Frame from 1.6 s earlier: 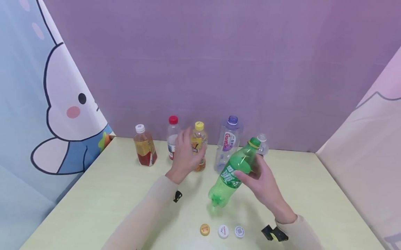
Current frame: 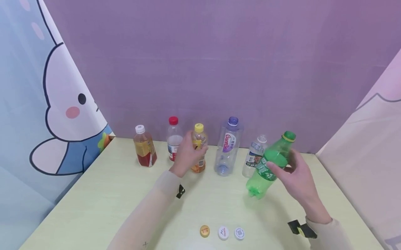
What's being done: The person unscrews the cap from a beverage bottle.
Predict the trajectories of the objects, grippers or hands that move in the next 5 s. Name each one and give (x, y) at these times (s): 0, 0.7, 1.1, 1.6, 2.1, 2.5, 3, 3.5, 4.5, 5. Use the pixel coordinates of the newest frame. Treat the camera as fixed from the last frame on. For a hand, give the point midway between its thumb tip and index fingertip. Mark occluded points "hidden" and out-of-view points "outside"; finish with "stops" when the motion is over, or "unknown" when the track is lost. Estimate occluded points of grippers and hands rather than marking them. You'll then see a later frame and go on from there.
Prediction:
green soda bottle: (270, 166) (282, 161) (284, 158) stops
bottle with yellow-orange label: (199, 149) (198, 156) (197, 158) (196, 162) (196, 164) (194, 164) (193, 165) (193, 168) (192, 174) (192, 178)
yellow bottle cap: (199, 128) (199, 133) (198, 135) (201, 138) (204, 142) (204, 143) (206, 144) (211, 150) (222, 161) (226, 169)
left hand: (200, 140) (200, 145) (199, 147) (199, 149) (201, 153) (200, 153) (199, 156) (202, 162) (207, 169) (210, 175)
right hand: (273, 155) (288, 149) (290, 146) (291, 146) (291, 146) (299, 145) (288, 144) (256, 153) (235, 166) (232, 175)

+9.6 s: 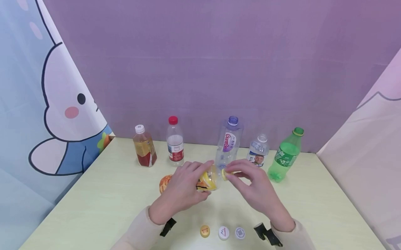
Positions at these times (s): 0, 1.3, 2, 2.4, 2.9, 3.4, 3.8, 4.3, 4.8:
bottle with yellow-orange label: (192, 181) (193, 181) (192, 179) (193, 180) (191, 177) (191, 172) (192, 167) (195, 164) (197, 157)
yellow bottle cap: (227, 174) (228, 174) (229, 174) (229, 173) (237, 167) (239, 177) (236, 190) (238, 207) (237, 216)
left hand: (211, 178) (212, 179) (211, 178) (211, 178) (208, 173) (204, 168) (202, 161) (203, 158) (202, 148)
right hand: (225, 175) (228, 174) (228, 176) (227, 175) (234, 169) (236, 179) (233, 192) (233, 211) (233, 219)

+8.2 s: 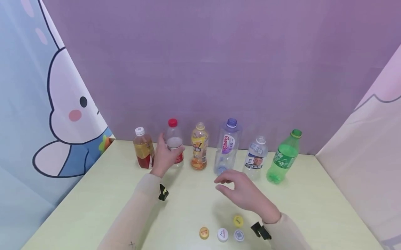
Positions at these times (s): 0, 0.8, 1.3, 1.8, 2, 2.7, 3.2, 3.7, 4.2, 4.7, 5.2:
clear bottle with red-white label: (175, 144) (173, 147) (180, 156) (184, 161) (186, 163) (187, 167) stops
red bottle cap: (173, 122) (175, 124) (190, 136) (205, 144) (212, 149) (222, 162) stops
left hand: (172, 139) (173, 144) (181, 155) (187, 159) (191, 162) (196, 167) stops
right hand: (214, 186) (205, 161) (209, 155) (214, 156) (215, 156) (220, 159) (220, 162) (220, 163) (220, 165) (218, 160) (219, 162)

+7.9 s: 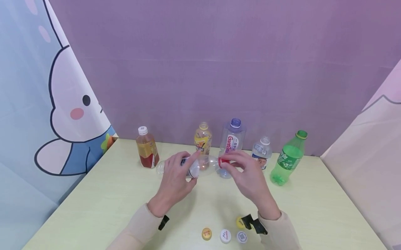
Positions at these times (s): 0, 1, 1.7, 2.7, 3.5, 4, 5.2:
clear bottle with red-white label: (189, 167) (189, 167) (190, 166) (186, 162) (182, 157) (180, 152) (178, 146)
red bottle cap: (224, 162) (225, 160) (226, 161) (228, 161) (227, 187) (226, 199) (225, 217)
left hand: (197, 166) (198, 166) (197, 166) (192, 161) (186, 153) (183, 149) (179, 143)
right hand: (220, 163) (222, 160) (222, 162) (225, 163) (224, 190) (224, 203) (223, 223)

